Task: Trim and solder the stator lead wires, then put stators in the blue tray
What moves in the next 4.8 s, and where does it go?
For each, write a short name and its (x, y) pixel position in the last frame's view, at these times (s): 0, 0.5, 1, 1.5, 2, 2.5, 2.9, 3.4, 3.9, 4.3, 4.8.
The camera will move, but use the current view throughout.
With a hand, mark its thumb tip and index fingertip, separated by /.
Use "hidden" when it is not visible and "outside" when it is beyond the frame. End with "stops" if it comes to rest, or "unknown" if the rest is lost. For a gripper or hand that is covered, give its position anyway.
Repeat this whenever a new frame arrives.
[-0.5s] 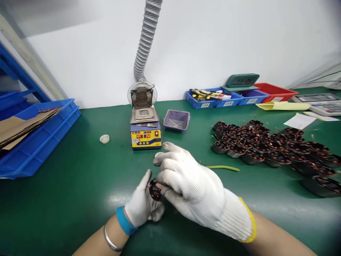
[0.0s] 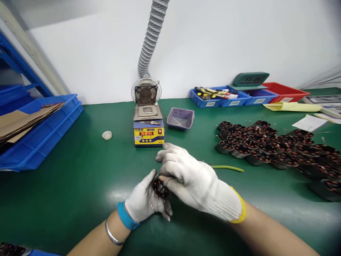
copper-wound stator: (161, 187) (148, 175) (154, 190) (155, 182) (151, 175) (165, 193) (162, 184) (163, 184) (157, 182) (148, 194) (158, 188)
left hand: (154, 169)/(167, 182) (141, 164)/(153, 170) (138, 164)/(136, 178) (140, 160)/(148, 171) (147, 169)/(153, 165) (154, 176)/(167, 188) (147, 170)/(148, 180) (143, 165)/(153, 179) (150, 171)/(158, 174) (134, 160)/(153, 181) (143, 162)/(162, 183)
right hand: (164, 175)/(163, 180) (163, 174)/(159, 170) (163, 176)/(161, 181) (166, 175)/(164, 179) (180, 148)/(180, 152) (157, 177)/(157, 180) (164, 175)/(164, 180) (170, 176)/(171, 181) (166, 160)/(170, 166) (166, 191)/(142, 177) (168, 199)/(153, 179)

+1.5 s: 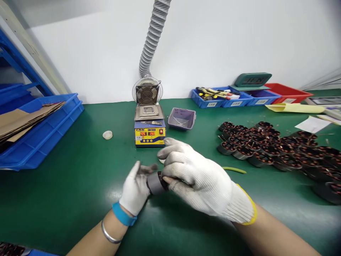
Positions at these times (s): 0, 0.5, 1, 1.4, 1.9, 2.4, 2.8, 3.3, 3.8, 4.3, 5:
copper-wound stator: (157, 183) (152, 176) (167, 195) (164, 185) (166, 186) (159, 183) (149, 195) (160, 189) (172, 179) (178, 153) (177, 151)
left hand: (141, 161)/(150, 171) (148, 170)/(154, 166) (156, 177)/(168, 190) (149, 171)/(149, 181) (144, 166)/(155, 180) (152, 172)/(160, 175) (136, 160)/(155, 182) (144, 163)/(164, 184) (139, 160)/(145, 177) (152, 165)/(152, 174) (156, 169)/(156, 177)
right hand: (169, 177)/(166, 181) (184, 149)/(182, 153) (159, 178)/(159, 181) (166, 176)/(167, 181) (173, 178)/(174, 183) (169, 161)/(173, 168) (168, 193)/(144, 178) (170, 201)/(155, 180) (182, 188)/(169, 173) (177, 158)/(173, 149) (175, 157)/(171, 144)

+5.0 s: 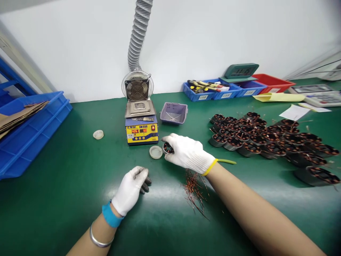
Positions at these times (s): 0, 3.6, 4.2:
left hand: (148, 167)/(148, 175) (145, 211)/(144, 190) (137, 162)/(154, 177)

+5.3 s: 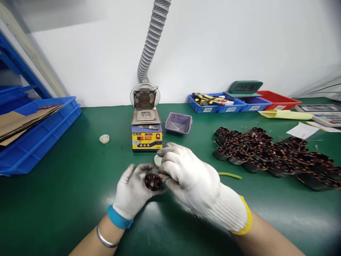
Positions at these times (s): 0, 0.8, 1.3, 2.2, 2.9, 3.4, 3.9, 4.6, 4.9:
copper-wound stator: (153, 182) (153, 187) (155, 191) (161, 203) (147, 177) (148, 186) (154, 185) (152, 182) (151, 187)
left hand: (138, 165)/(146, 173) (147, 166)/(161, 181) (150, 168)/(156, 187) (153, 173)/(157, 183) (142, 167)/(153, 169) (146, 170)/(160, 187) (150, 168)/(160, 184) (147, 167)/(157, 174) (142, 166)/(154, 185)
right hand: (164, 175)/(161, 176) (165, 160)/(164, 161) (164, 179)/(162, 172) (160, 185)/(160, 189) (175, 149)/(175, 153) (157, 171)/(158, 176) (161, 177)/(160, 181) (173, 150)/(173, 154) (164, 190)/(146, 163)

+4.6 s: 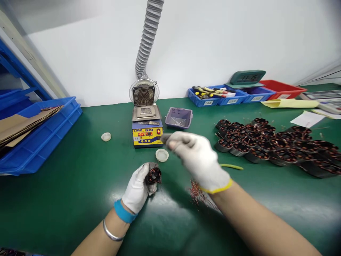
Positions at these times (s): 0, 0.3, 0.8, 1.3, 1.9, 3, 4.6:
copper-wound stator: (153, 176) (153, 180) (165, 155) (173, 149) (172, 149) (153, 94) hidden
left hand: (149, 162)/(158, 168) (143, 161)/(156, 179) (149, 164)/(150, 166) (164, 179)/(165, 184) (164, 182)/(165, 183) (171, 192)/(169, 188) unknown
right hand: (173, 144)/(173, 148) (165, 182)/(147, 158) (170, 163)/(160, 144) (173, 155)/(169, 145) (167, 145)/(169, 149) (147, 96)/(152, 99) unknown

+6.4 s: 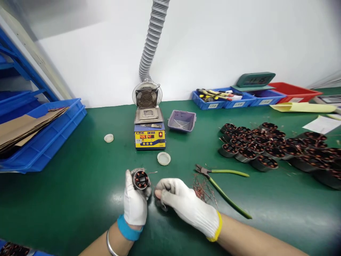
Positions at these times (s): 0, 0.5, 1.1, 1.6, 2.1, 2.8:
copper-wound stator: (141, 180) (150, 187) (164, 197) (165, 189) (155, 181) (158, 189)
left hand: (129, 169)/(140, 171) (147, 172)/(158, 182) (157, 176)/(165, 187) (160, 176)/(167, 186) (157, 172)/(155, 176) (138, 164)/(140, 181)
right hand: (156, 189)/(161, 196) (165, 177)/(165, 183) (170, 190)/(169, 195) (171, 177)/(171, 181) (158, 180)/(157, 179) (166, 184)/(168, 188)

